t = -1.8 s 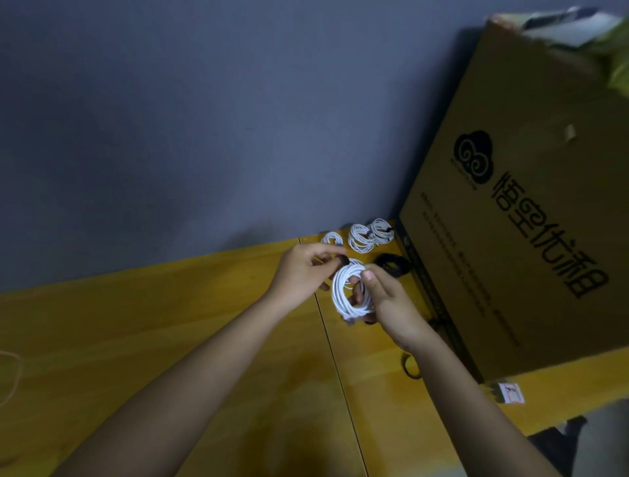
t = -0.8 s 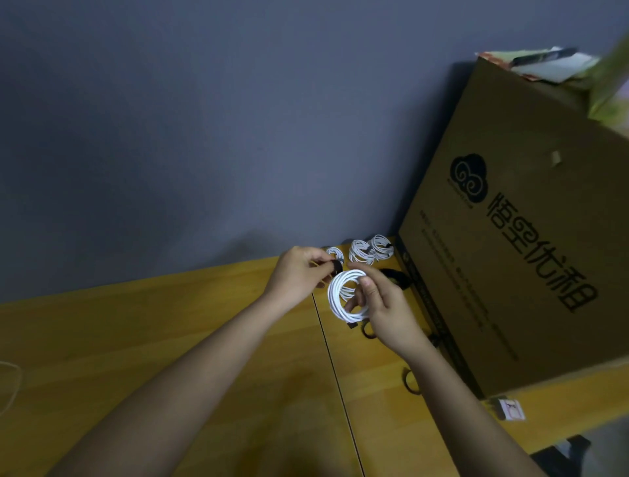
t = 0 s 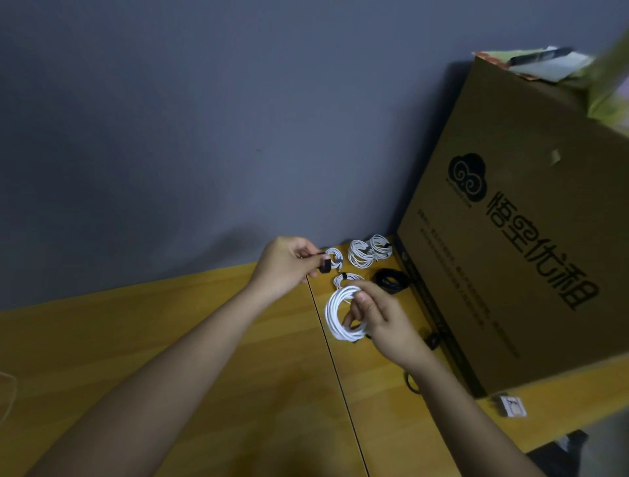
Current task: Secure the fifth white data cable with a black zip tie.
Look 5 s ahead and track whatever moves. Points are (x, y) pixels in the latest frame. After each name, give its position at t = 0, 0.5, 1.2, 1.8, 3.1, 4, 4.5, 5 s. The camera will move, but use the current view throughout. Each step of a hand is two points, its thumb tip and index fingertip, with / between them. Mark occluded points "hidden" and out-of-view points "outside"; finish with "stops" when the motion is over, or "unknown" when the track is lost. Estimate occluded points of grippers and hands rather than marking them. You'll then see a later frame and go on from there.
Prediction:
coiled white data cable: (346, 314) (345, 294) (339, 296) (339, 290) (341, 287) (335, 306) (325, 311) (336, 308)
black cable tie: (325, 265) (334, 263) (335, 267) (343, 278) (342, 258) (338, 279) (331, 289) (332, 288)
left hand: (326, 256)/(321, 260) (340, 253)/(334, 257) (335, 262)/(337, 271) (337, 278)/(339, 272) (340, 260)/(350, 249) (332, 281)/(344, 276) (327, 289)/(322, 267) (332, 289)/(336, 294)
right hand: (358, 292)/(340, 291) (358, 271)/(338, 271) (352, 272)/(342, 276) (353, 274)/(364, 282) (356, 262)/(350, 259) (338, 269)/(345, 265) (332, 295)/(322, 283) (337, 293)/(341, 268)

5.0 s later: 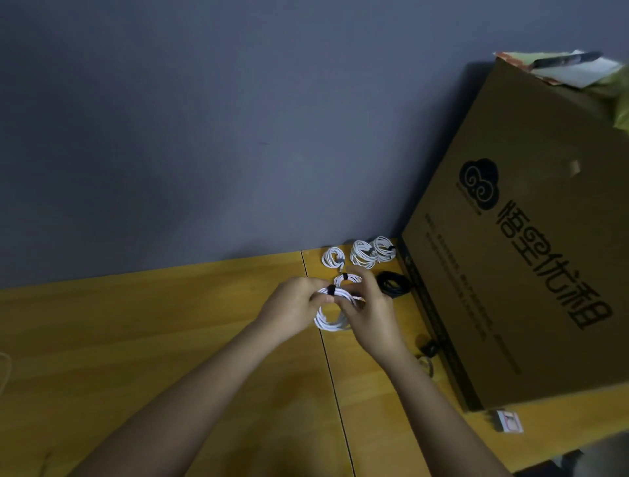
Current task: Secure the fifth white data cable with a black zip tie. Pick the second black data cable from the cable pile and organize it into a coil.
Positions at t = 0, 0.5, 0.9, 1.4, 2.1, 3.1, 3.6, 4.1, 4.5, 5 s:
coiled white data cable: (334, 310) (314, 267) (319, 265) stops
black cable tie: (331, 290) (302, 258) hidden hidden hidden hidden hidden hidden hidden hidden
left hand: (331, 291)/(335, 296) (308, 261)/(308, 267) (307, 256)/(297, 262) (208, 285)/(199, 286) outside outside outside outside unknown
right hand: (336, 295)/(341, 270) (363, 276)/(363, 270) (364, 271)/(363, 265) (293, 282)/(289, 273) outside outside unknown

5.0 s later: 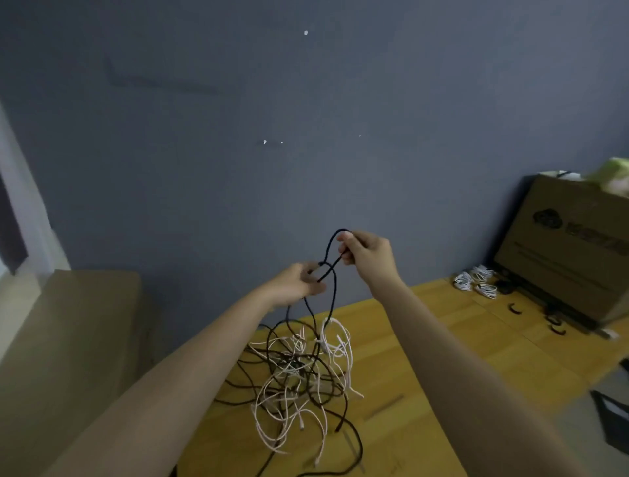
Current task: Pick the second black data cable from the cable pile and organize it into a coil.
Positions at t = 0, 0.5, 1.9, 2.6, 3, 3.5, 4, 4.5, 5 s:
black data cable: (332, 264) (311, 305) (301, 312) (280, 305) (269, 289) (272, 290) (280, 328) (330, 286) (346, 284)
tangle of white and black cables: (300, 374) (296, 398) (293, 402) stops
left hand: (327, 286)/(320, 269) (304, 290)/(309, 306) (308, 304)/(311, 307) (243, 275)/(249, 279) (260, 255)/(265, 259) (254, 236)/(264, 241) (227, 284)/(233, 288) (311, 295)/(311, 268) (283, 283)/(278, 300)
right hand: (346, 235)/(338, 243) (327, 305)/(323, 285) (312, 292)/(309, 294) (354, 332)/(347, 340) (330, 327)/(332, 298) (315, 323)/(303, 320) (354, 321)/(348, 324) (338, 286)/(323, 290) (413, 293)/(403, 290)

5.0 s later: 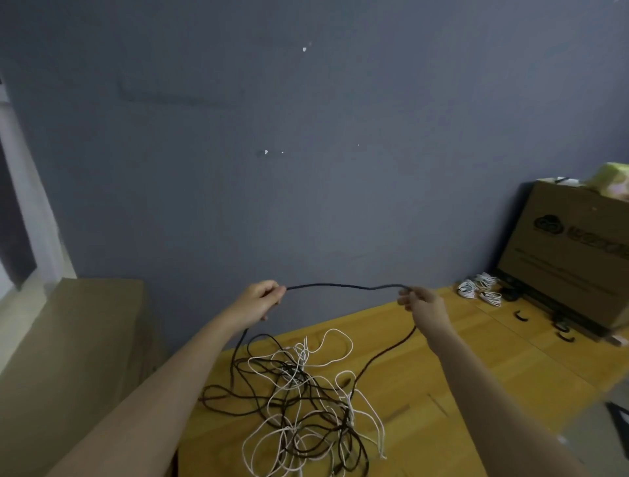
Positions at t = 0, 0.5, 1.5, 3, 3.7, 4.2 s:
black data cable: (346, 286) (338, 275) (330, 288) (293, 350) (266, 376) (282, 376)
left hand: (285, 286)/(279, 303) (291, 275)/(283, 294) (298, 284)/(303, 287) (278, 337)/(275, 360) (281, 342)/(288, 350) (276, 343)/(275, 362)
right hand: (414, 296)/(404, 293) (395, 287)/(381, 288) (340, 346)/(337, 347) (311, 372)/(301, 374) (256, 418)/(265, 417) (312, 406)/(305, 414)

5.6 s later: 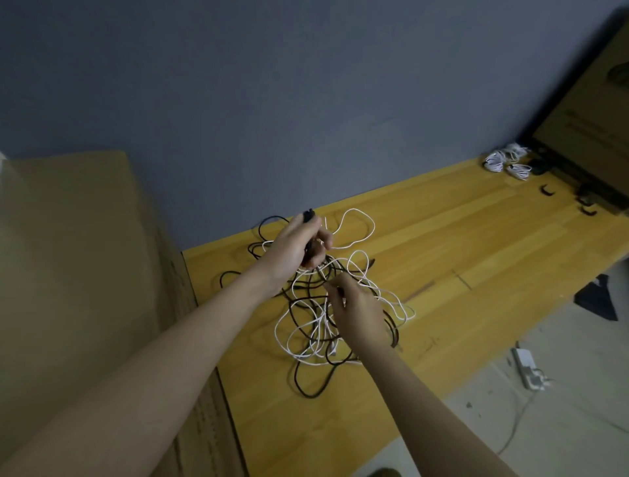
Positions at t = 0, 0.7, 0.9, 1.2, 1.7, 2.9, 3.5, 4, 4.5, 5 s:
black data cable: (311, 244) (318, 244) (305, 240) (339, 244) (343, 249) (329, 270) (320, 243) (304, 224) (305, 222) (322, 231)
tangle of white and black cables: (316, 303) (316, 303) (316, 303) (316, 303) (316, 303) (323, 315) (335, 308) (331, 306) stops
left hand: (318, 218)/(322, 234) (329, 232)/(319, 243) (312, 225)/(308, 239) (346, 235)/(338, 252) (343, 234)/(328, 259) (343, 286)/(325, 283) (332, 242)/(318, 259) (318, 218)/(310, 240) (318, 217)/(318, 237) (339, 218)/(328, 249)
right hand: (328, 284)/(333, 289) (352, 295)/(360, 301) (369, 304)/(367, 313) (418, 208)/(408, 203) (378, 242)/(360, 241) (333, 318)/(340, 298) (378, 293)/(381, 294) (399, 293)/(397, 289) (363, 297)/(360, 296) (393, 252)/(384, 269)

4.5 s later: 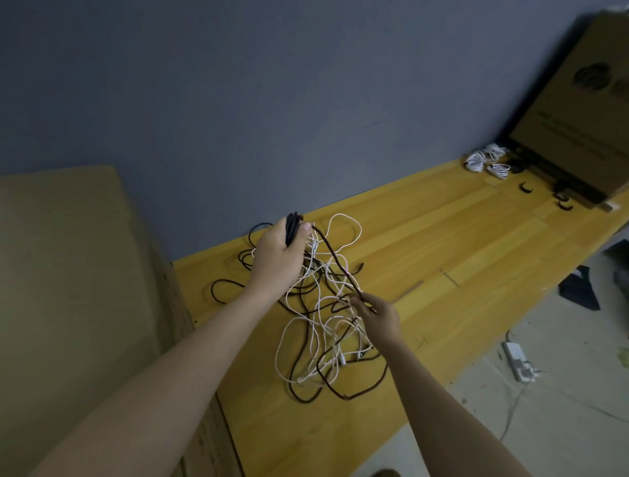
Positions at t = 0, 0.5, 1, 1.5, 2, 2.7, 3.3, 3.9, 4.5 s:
black data cable: (293, 228) (309, 236) (293, 230) (328, 282) (327, 269) (290, 231) (310, 245) (313, 251) (302, 240)
tangle of white and black cables: (316, 307) (316, 307) (316, 307) (322, 319) (324, 316) (327, 309) (327, 317) stops
left hand: (305, 222)/(305, 242) (325, 223)/(316, 253) (314, 217)/(312, 227) (351, 305)/(333, 301) (339, 281)/(329, 285) (304, 226)/(290, 242) (324, 244)/(315, 258) (330, 256)/(322, 264) (318, 242)/(316, 249)
right hand: (353, 299)/(350, 298) (379, 253)/(372, 270) (317, 325)/(327, 326) (331, 299)/(358, 269) (344, 277)/(354, 275) (391, 296)/(397, 283) (357, 237)/(330, 243) (370, 236)/(356, 258) (355, 262)/(366, 251)

